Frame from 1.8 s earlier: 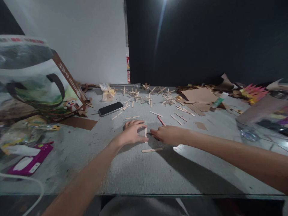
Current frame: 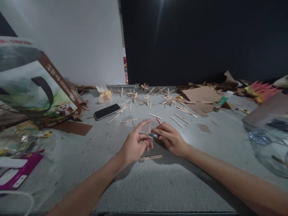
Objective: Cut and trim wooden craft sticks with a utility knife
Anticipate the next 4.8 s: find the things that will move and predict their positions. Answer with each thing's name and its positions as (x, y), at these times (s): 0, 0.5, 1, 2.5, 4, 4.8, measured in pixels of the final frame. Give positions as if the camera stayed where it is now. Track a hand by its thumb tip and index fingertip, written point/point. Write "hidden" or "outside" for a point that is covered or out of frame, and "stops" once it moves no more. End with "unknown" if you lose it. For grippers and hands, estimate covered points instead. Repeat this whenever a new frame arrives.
left hand: (155, 139)/(151, 120) (156, 137)/(150, 126) (156, 137)/(148, 132) (155, 134)/(153, 142) (153, 134)/(151, 142) (153, 134)/(152, 142)

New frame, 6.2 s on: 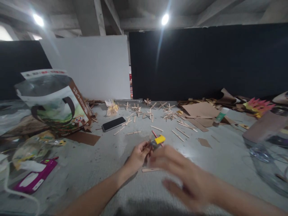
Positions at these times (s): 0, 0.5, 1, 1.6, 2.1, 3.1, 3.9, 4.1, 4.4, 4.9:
wooden craft stick: (150, 145) (149, 143) (149, 143) (153, 143) (151, 141) (149, 140) (150, 139) (151, 139) (149, 133) (145, 121)
yellow utility knife: (159, 140) (159, 140) (159, 140) (158, 144) (158, 143) (165, 140) hidden hidden hidden hidden
left hand: (153, 143)/(152, 151) (153, 144)/(152, 151) (153, 143)/(152, 151) (155, 144)/(153, 153) (155, 143)/(153, 152) (154, 142)/(152, 150) (154, 141)/(149, 145) (153, 141)/(148, 143) (153, 134)/(150, 137) (149, 121)/(147, 125)

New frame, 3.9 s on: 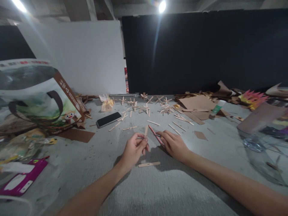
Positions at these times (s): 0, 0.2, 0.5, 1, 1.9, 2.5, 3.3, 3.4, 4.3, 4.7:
wooden craft stick: (146, 134) (146, 134) (144, 128) (141, 116) (140, 116) (146, 123) (145, 128) stops
yellow utility knife: hidden hidden hidden hidden (163, 148) (165, 128) (154, 130) stops
red pencil: (156, 136) (156, 136) (156, 136) (156, 136) (156, 136) (165, 118) stops
left hand: (150, 137)/(144, 141) (149, 137)/(144, 138) (148, 130)/(146, 132) (145, 116)/(142, 120) (143, 116)/(142, 122) (146, 127)/(149, 119) (146, 134)/(148, 127) stops
right hand: (161, 139)/(154, 135) (161, 139)/(155, 136) (159, 136)/(153, 134) (162, 131)/(157, 130) (163, 146)/(155, 139) (165, 129)/(162, 125) (154, 131)/(158, 134) stops

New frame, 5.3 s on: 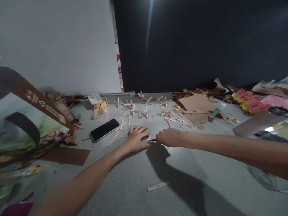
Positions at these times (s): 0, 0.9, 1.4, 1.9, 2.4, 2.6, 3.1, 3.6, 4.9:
wooden craft stick: (149, 139) (147, 141) (144, 132) (144, 133) (144, 133) (146, 133) (148, 129) (148, 130) (149, 132)
yellow utility knife: (155, 140) (155, 141) (158, 133) (156, 134) (156, 136) (156, 134) stops
left hand: (151, 146)/(151, 136) (150, 147)/(149, 136) (148, 133)/(143, 125) (148, 131)/(145, 130) (151, 136)/(148, 128) (153, 135)/(147, 131) stops
right hand: (159, 141)/(160, 140) (155, 143)/(158, 143) (156, 137)/(154, 136) (157, 136)/(151, 134) (157, 136)/(149, 135) (158, 135)/(150, 134) (160, 132)/(152, 130) stops

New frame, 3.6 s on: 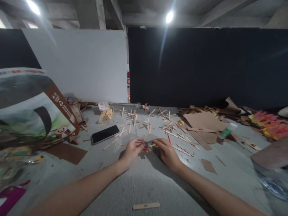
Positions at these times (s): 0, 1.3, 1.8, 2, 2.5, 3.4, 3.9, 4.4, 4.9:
left hand: (147, 143)/(144, 142) (148, 143)/(145, 143) (150, 145)/(148, 146) (150, 144)/(149, 147) (150, 144)/(149, 149) (151, 145)/(150, 150) (151, 144)/(149, 147) (150, 145)/(148, 142) (151, 145)/(148, 142)

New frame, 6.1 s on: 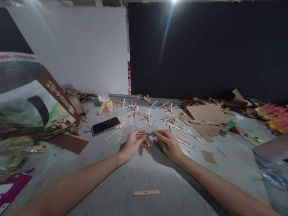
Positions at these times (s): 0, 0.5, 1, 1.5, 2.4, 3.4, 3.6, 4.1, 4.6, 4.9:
left hand: (149, 134)/(146, 135) (149, 134)/(146, 136) (149, 135)/(146, 137) (151, 136)/(150, 142) (152, 138)/(149, 144) (151, 137)/(148, 144) stops

